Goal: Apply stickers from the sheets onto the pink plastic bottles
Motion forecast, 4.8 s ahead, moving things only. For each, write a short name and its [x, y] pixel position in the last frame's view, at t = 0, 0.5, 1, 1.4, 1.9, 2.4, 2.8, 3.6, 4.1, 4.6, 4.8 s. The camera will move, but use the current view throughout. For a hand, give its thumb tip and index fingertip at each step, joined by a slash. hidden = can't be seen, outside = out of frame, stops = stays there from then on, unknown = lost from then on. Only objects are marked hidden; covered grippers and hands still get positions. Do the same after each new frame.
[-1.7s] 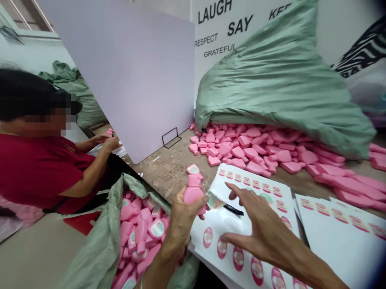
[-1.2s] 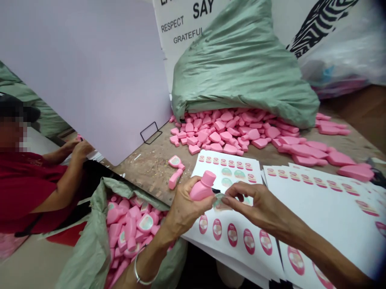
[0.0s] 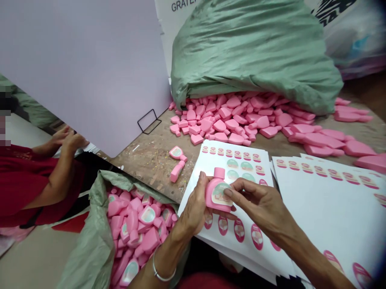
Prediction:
pink plastic bottle: [218, 191] [217, 192] [217, 191] [216, 190] [217, 192] [215, 190] [214, 188] [216, 189] [226, 194] [259, 204] [262, 223]
green label sticker: [222, 194] [220, 195] [220, 195] [221, 195] [221, 195] [219, 196] [215, 193] [217, 191] [227, 196] [263, 209] [267, 229]
left hand: [205, 172]/[225, 183] [203, 172]/[223, 178] [206, 173]/[223, 180] [225, 204]/[223, 181] [218, 200]/[218, 179] [224, 199]/[219, 176] [223, 190]/[220, 179] [231, 200]/[226, 186] [243, 212]/[236, 187] [263, 200]/[262, 200] [263, 211]/[265, 217]
right hand: [225, 189]/[231, 200] [223, 188]/[230, 201] [223, 189]/[231, 202] [223, 189]/[230, 201] [223, 191]/[230, 201] [224, 192]/[226, 201] [233, 205]/[221, 191] [246, 190]/[243, 170] [247, 179]/[234, 181] [263, 204]/[255, 191] [272, 215]/[255, 205]

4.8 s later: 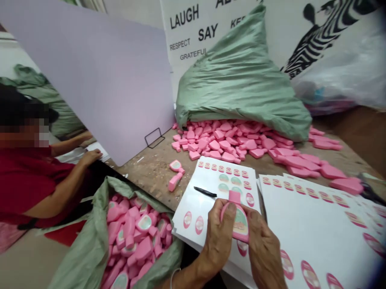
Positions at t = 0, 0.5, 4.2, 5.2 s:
pink plastic bottle: [175, 181] [175, 181] [150, 173] hidden
black tweezers: [205, 192] [200, 191] [154, 169] [159, 175]
left hand: [232, 203]/[237, 211] [138, 205]/[138, 201] [141, 165]/[153, 167] unknown
right hand: [243, 211]/[235, 208] [209, 192]/[208, 192] [159, 182]/[157, 169] [163, 178]/[159, 168]

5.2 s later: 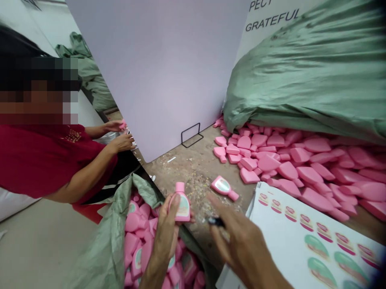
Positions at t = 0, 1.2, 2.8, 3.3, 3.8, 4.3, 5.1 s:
pink plastic bottle: [224, 188] [207, 204] [264, 236] [231, 243] [252, 257] [244, 256] [241, 251]
black tweezers: [215, 222] [230, 220] [296, 256] outside outside outside outside
stack of sticker sheets: [302, 253] [302, 253] [302, 253] outside outside outside outside
right hand: [215, 219]/[208, 196] [219, 222]/[220, 216] [276, 255]/[282, 243] outside outside outside outside

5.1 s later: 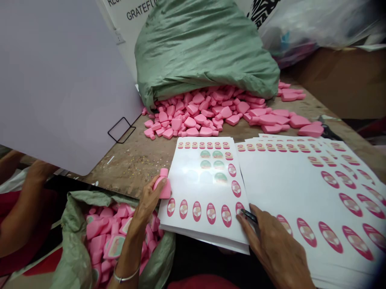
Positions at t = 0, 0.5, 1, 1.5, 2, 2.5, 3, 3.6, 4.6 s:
pink plastic bottle: [162, 185] [156, 182] [159, 184] [185, 198] [169, 198] [171, 198] [173, 197] [171, 195] [207, 179]
black tweezers: [249, 216] [250, 216] [249, 207] [238, 206] [223, 217] [226, 217] [228, 214] [264, 198] [230, 174]
left hand: [166, 179]/[166, 175] [160, 178]/[163, 177] [164, 179]/[167, 179] [189, 195]/[193, 193] [174, 194]/[180, 196] [176, 195]/[180, 195] [178, 194]/[183, 195] [176, 190]/[182, 193] [210, 174]/[214, 175]
right hand: [244, 217]/[249, 206] [246, 218]/[251, 205] [246, 210]/[249, 200] [244, 213]/[238, 203] [232, 225]/[224, 214] [237, 224]/[226, 213] [242, 226]/[230, 212] [264, 202]/[264, 195] [234, 172]/[232, 174]

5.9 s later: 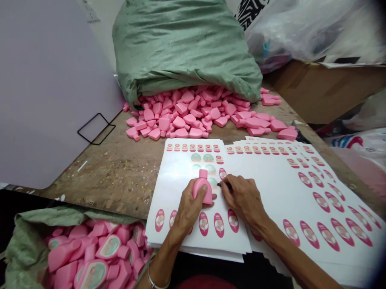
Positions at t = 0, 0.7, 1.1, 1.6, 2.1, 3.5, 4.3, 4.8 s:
black tweezers: [223, 184] [225, 183] [223, 182] [226, 180] [223, 190] [220, 175] stops
left hand: [207, 184]/[208, 181] [208, 184]/[208, 182] [207, 184]/[208, 181] [206, 184]/[207, 181] [198, 181]/[203, 181] stops
right hand: [223, 183]/[223, 186] [223, 182]/[225, 184] [220, 181]/[224, 182] [222, 179]/[227, 179] [229, 180]/[224, 181] [224, 172]/[222, 175] stops

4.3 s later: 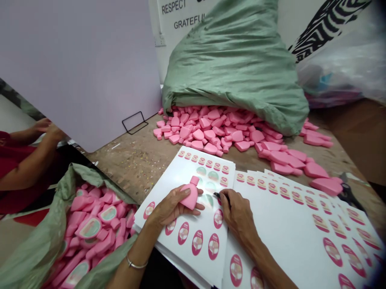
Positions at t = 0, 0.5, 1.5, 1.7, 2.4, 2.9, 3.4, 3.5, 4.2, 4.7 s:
green label sticker: [207, 200] [207, 200] [207, 200] [207, 200] [208, 199] [208, 199] [214, 199] [207, 203] [194, 204] [194, 205]
black tweezers: [218, 196] [218, 196] [217, 195] [216, 195] [224, 205] [220, 200] [236, 213] [228, 215] [214, 214] [214, 215]
left hand: [192, 189]/[199, 190] [192, 190]/[198, 191] [193, 191]/[200, 189] [196, 192]/[201, 192] [195, 193]/[200, 192] [197, 195]/[203, 192] [186, 185]/[199, 193] [185, 183]/[201, 194] stops
right hand: [222, 196]/[220, 198] [222, 195]/[220, 198] [221, 195]/[219, 197] [220, 194]/[219, 198] [214, 198]/[219, 206] [213, 194]/[218, 202] [219, 200]/[227, 207] [212, 204]/[220, 210] [199, 207]/[206, 210] [199, 207]/[207, 211]

